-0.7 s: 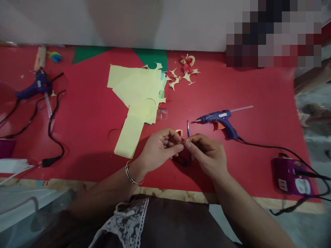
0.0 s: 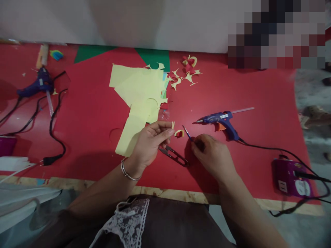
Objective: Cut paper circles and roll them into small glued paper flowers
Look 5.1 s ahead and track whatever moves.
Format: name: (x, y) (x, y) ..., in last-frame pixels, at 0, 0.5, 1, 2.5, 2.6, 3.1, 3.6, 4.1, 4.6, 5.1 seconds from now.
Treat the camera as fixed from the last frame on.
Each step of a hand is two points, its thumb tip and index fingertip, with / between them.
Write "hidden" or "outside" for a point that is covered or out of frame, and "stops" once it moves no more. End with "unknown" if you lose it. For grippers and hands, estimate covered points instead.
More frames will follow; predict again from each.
thin blue paintbrush: (192, 141) (191, 141) (192, 142) (206, 139) stops
thin yellow paper strip: (173, 125) (175, 128) (176, 128) (187, 140) (187, 141) (187, 144) (185, 146) (187, 143) stops
left hand: (175, 130)/(171, 128) (177, 133)/(173, 131) (178, 133)/(176, 131) (187, 145)/(186, 142) (187, 146)/(187, 143) (190, 144)/(187, 146) (189, 144)/(184, 144) (191, 146)/(183, 145) stops
right hand: (193, 143)/(196, 145) (199, 142)/(200, 143) (194, 145)/(195, 146) (190, 140)/(192, 142) (189, 141)/(191, 143) (189, 141)/(192, 145) (187, 141)/(190, 145) stops

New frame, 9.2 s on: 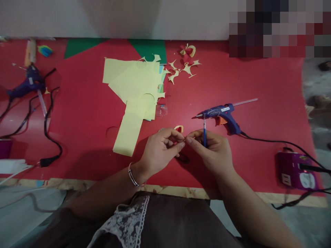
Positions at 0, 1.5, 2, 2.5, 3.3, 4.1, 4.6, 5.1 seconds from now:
thin blue paintbrush: (205, 138) (211, 133) (211, 132) (211, 133) stops
thin yellow paper strip: (185, 140) (181, 134) (182, 141) (181, 144) (181, 145) (180, 144) (180, 143) (179, 139)
left hand: (185, 145)/(181, 141) (185, 137)/(181, 134) (184, 134)/(178, 138) (185, 137)/(179, 142) (184, 139)/(186, 135) (180, 137)/(181, 134) (180, 137)/(178, 135) (181, 134)/(178, 136)
right hand: (186, 138)/(187, 141) (212, 124)/(202, 131) (208, 124)/(201, 131) (207, 126)/(199, 133) (203, 126)/(198, 140) (200, 130)/(200, 144) stops

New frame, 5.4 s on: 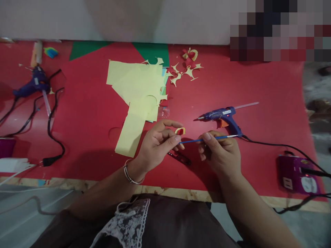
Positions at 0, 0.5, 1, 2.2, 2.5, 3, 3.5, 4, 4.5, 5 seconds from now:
thin blue paintbrush: (213, 138) (214, 140) (213, 140) (212, 140) (211, 141) (210, 142) (210, 143) (209, 141) (213, 139) (227, 137)
thin yellow paper strip: (180, 143) (180, 146) (179, 148) (179, 146) (178, 146) (179, 144) (180, 144) (179, 141) (177, 137) (173, 132)
left hand: (183, 136)/(181, 129) (185, 138)/(180, 127) (185, 139)/(179, 125) (183, 139)/(176, 135) (183, 143)/(175, 135) (183, 145)/(173, 133) (182, 147)/(171, 130) (182, 148)/(173, 128) (179, 140)/(170, 127) (176, 135)/(169, 126)
right hand: (203, 134)/(200, 147) (202, 135)/(199, 147) (201, 136)/(199, 146) (198, 137)/(199, 146) (198, 139)/(199, 147) (196, 139)/(198, 148) (197, 141)/(198, 148) (199, 138)/(200, 145) (203, 135)/(203, 142) (207, 136)/(215, 149)

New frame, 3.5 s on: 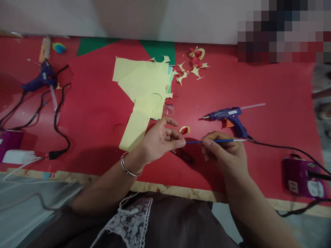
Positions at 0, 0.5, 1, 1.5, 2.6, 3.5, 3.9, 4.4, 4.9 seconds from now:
thin blue paintbrush: (216, 141) (215, 139) (219, 137) (234, 136) (198, 133) stops
thin yellow paper strip: (185, 142) (184, 139) (182, 135) (178, 130) (186, 138) (189, 143) stops
left hand: (187, 145)/(176, 128) (187, 146)/(178, 126) (185, 138)/(175, 125) (181, 133)/(174, 123) (189, 140)/(182, 132) (189, 145)/(186, 134) stops
right hand: (202, 139)/(204, 147) (204, 137)/(205, 144) (209, 134)/(208, 140) (212, 135)/(220, 149) (198, 139)/(196, 139) (193, 144)/(189, 144) stops

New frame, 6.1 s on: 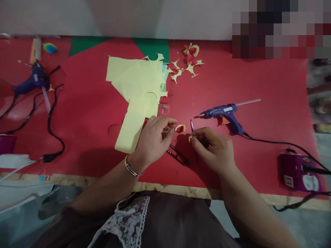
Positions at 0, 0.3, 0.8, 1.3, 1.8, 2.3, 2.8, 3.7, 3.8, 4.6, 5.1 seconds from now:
red and yellow paper flower: (180, 128) (181, 128) (182, 128) (180, 129) (180, 129) (182, 129) (183, 132) (184, 135) (185, 136) (184, 142) (183, 145)
left hand: (172, 130)/(176, 126) (173, 128)/(177, 125) (177, 128)/(181, 129) (175, 126)/(177, 126) (176, 127)/(178, 127) (174, 126)/(176, 126) (182, 130)/(181, 128) (185, 135)/(182, 135) (186, 136)/(183, 136) (182, 143)/(182, 140) (180, 142)/(181, 143)
right hand: (193, 138)/(191, 139) (194, 137)/(191, 136) (187, 130)/(188, 132) (189, 128)/(189, 133) (188, 130)/(189, 135) (189, 129)/(189, 134) (184, 137)/(183, 137) (186, 139)/(183, 138) (187, 139)/(183, 138) (189, 142)/(185, 143) (187, 145)/(186, 147)

